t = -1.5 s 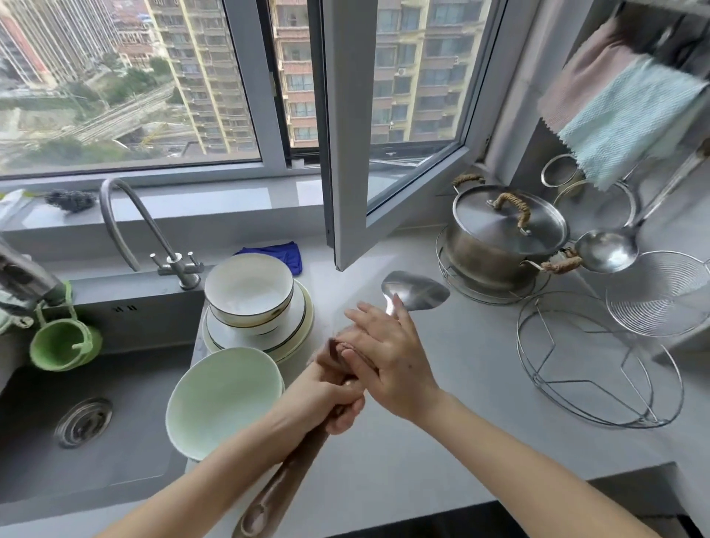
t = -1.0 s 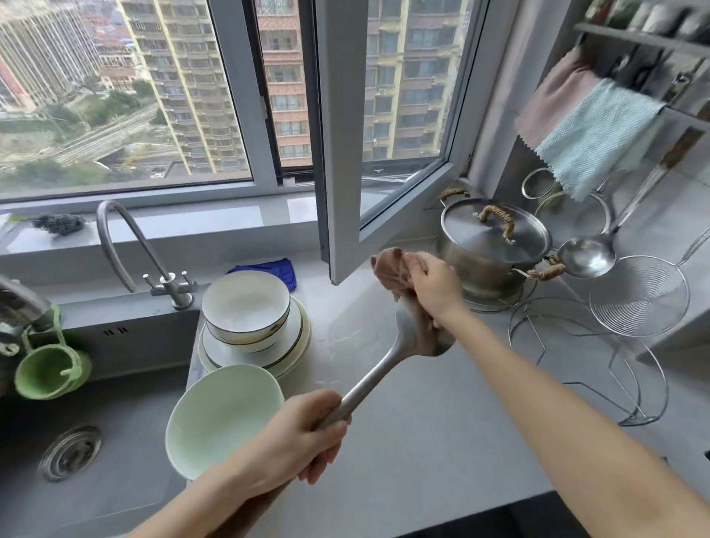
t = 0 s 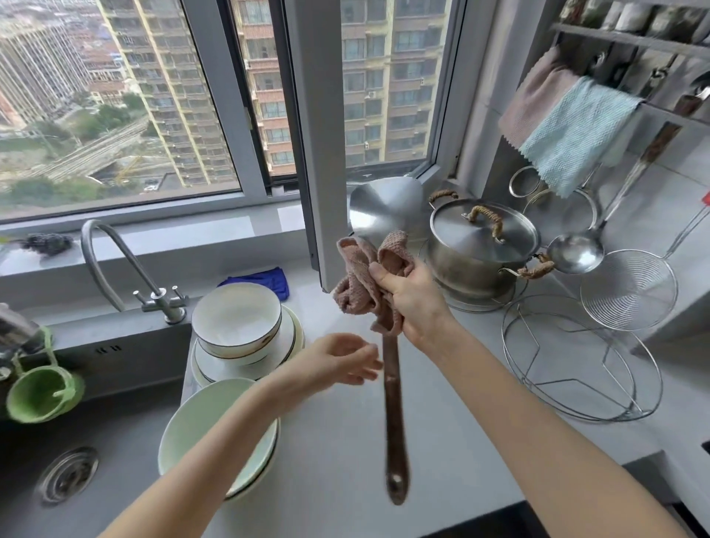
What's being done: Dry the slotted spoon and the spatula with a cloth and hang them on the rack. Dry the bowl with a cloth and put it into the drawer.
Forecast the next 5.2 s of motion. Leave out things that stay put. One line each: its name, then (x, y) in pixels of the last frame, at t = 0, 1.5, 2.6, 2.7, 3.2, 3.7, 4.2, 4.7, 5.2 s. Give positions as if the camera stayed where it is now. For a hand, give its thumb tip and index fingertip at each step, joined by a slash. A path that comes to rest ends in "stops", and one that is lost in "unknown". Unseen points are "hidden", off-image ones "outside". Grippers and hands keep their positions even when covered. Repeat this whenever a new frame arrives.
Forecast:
steel spatula with wooden handle: (389, 331) (481, 274) (653, 260) (643, 261) (624, 259) (636, 230) (673, 203) (673, 199) (675, 196)
dusty pink dish cloth: (368, 277) (610, 311) (662, 282) (650, 279) (641, 285) (685, 264) outside outside (593, 285)
left hand: (372, 344)/(376, 360) (369, 308)/(377, 303) (538, 317)/(542, 308) (532, 316)/(541, 307) (673, 213)/(660, 199) (683, 186)/(676, 173) outside outside (528, 205)/(535, 202)
right hand: (368, 263)/(372, 261) (618, 316)/(603, 282) (671, 242)/(682, 244) (660, 241)/(668, 244) (636, 242)/(636, 247) (679, 226)/(681, 222) outside outside (604, 241)/(590, 246)

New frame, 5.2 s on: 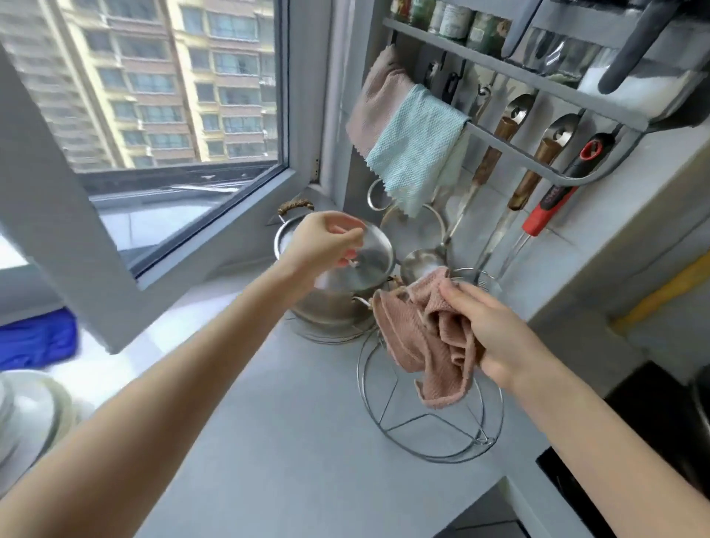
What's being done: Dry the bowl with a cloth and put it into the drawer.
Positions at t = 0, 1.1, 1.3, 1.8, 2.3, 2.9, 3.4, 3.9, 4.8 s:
dusty pink dish cloth: (428, 333) (104, 508) (102, 522) outside outside hidden outside hidden hidden
left hand: (362, 233)/(369, 230) outside outside outside outside outside outside outside outside
right hand: (438, 279)/(425, 285) (76, 443)/(62, 456) (82, 452)/(65, 470) (68, 475)/(47, 490) outside unknown

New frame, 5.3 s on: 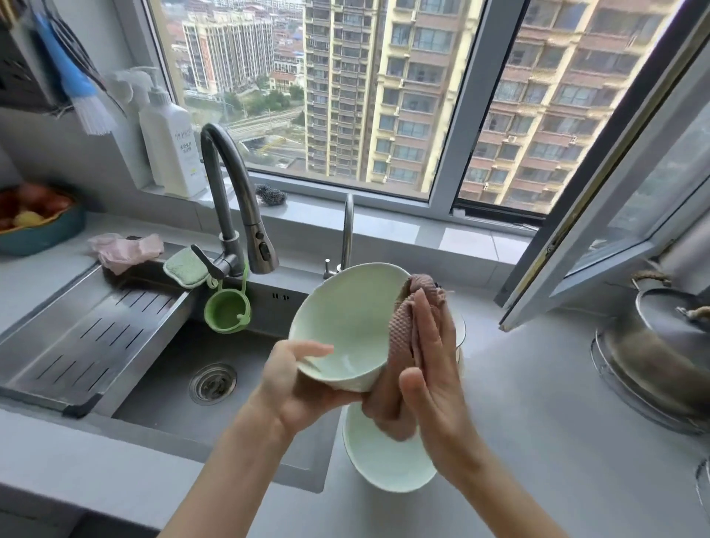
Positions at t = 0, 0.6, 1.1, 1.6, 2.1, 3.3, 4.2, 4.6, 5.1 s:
dusty pink dish cloth: (402, 355) (485, 330) (462, 282) (439, 294) (445, 312) (433, 502) hidden hidden hidden
pale green bowl: (349, 325) (408, 296) (395, 270) (441, 353) (428, 356) (425, 439) outside hidden hidden
left hand: (332, 353)/(356, 329) (382, 341)/(392, 339) (375, 316)/(378, 282) (386, 342)/(408, 332) (383, 356)/(416, 337) (410, 363)/(433, 391) outside unknown
right hand: (414, 362)/(411, 291) (443, 237)/(440, 273) (490, 255)/(504, 218) (435, 299)/(425, 284) (443, 312)/(446, 300) (445, 515)/(459, 516) unknown

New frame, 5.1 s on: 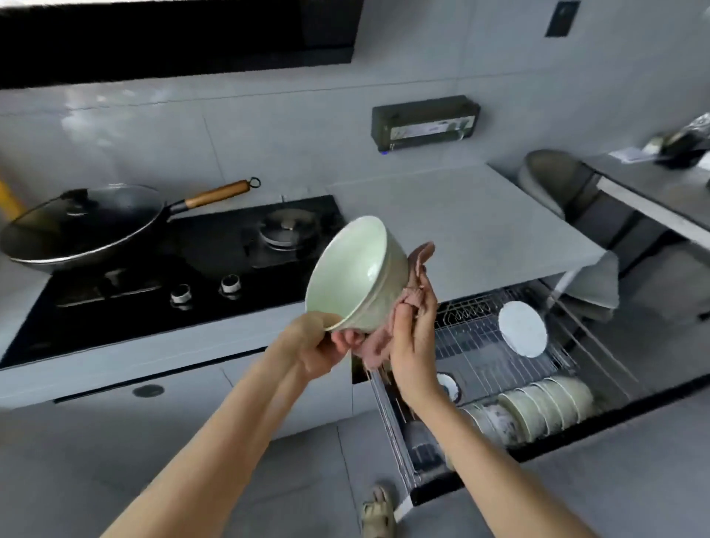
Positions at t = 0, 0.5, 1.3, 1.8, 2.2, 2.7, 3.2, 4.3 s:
dusty pink dish cloth: (397, 316) (504, 328) (553, 342) (550, 334) (537, 329) (567, 349) (547, 386) (525, 393)
pale green bowl: (355, 275) (427, 281) (495, 328) (489, 312) (480, 303) (507, 330) (500, 382) (483, 388)
left hand: (336, 334)/(353, 325) (405, 306)/(407, 301) (482, 341)/(468, 335) (473, 326)/(472, 320) (463, 313)/(466, 309) (502, 337)/(498, 336) (439, 386)/(436, 383) (427, 393)/(424, 385)
right hand: (397, 294)/(412, 262) (476, 317)/(480, 287) (527, 327)/(522, 322) (521, 315)/(519, 314) (511, 308)/(506, 304) (540, 332)/(534, 331) (524, 375)/(518, 375) (506, 382)/(500, 381)

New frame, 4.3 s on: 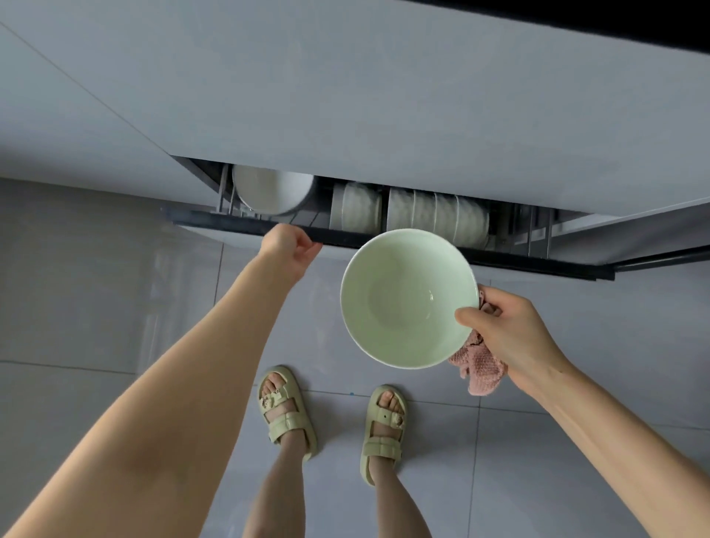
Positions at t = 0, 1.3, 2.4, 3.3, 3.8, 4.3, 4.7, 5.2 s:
dusty pink dish cloth: (479, 361) (307, 294) (266, 285) hidden hidden hidden hidden hidden
pale green bowl: (408, 298) (258, 263) (250, 260) (250, 260) hidden hidden hidden hidden
grey dish drawer with wire rack: (383, 222) (356, 269) (356, 269) (356, 269) hidden hidden hidden hidden
left hand: (306, 250)/(309, 235) (205, 264)/(205, 266) (186, 273)/(185, 270) unknown
right hand: (460, 317)/(450, 310) (289, 262)/(294, 252) (240, 268)/(255, 239) unknown

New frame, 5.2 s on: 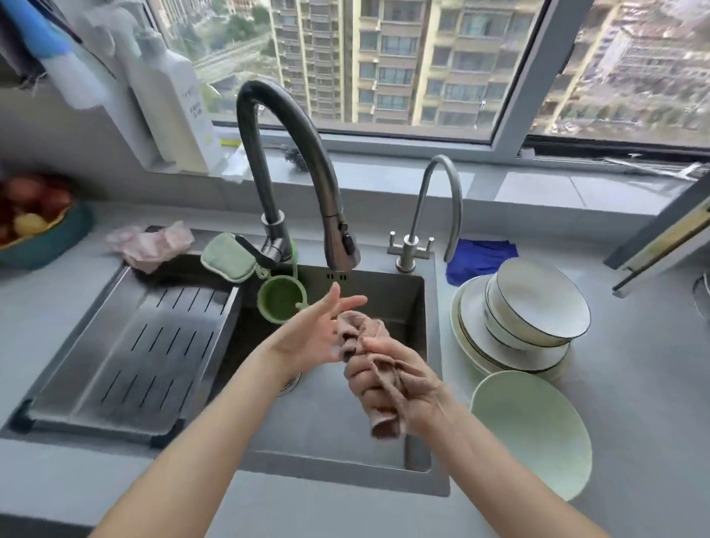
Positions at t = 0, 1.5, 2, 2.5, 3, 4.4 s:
dusty pink dish cloth: (375, 366) (369, 361) (387, 365) (384, 370) (390, 352) (385, 362)
left hand: (352, 285)/(375, 302) (365, 282)/(409, 294) (397, 314)/(384, 337) (373, 336)/(377, 345) (388, 279)/(415, 314) (380, 331)/(385, 342)

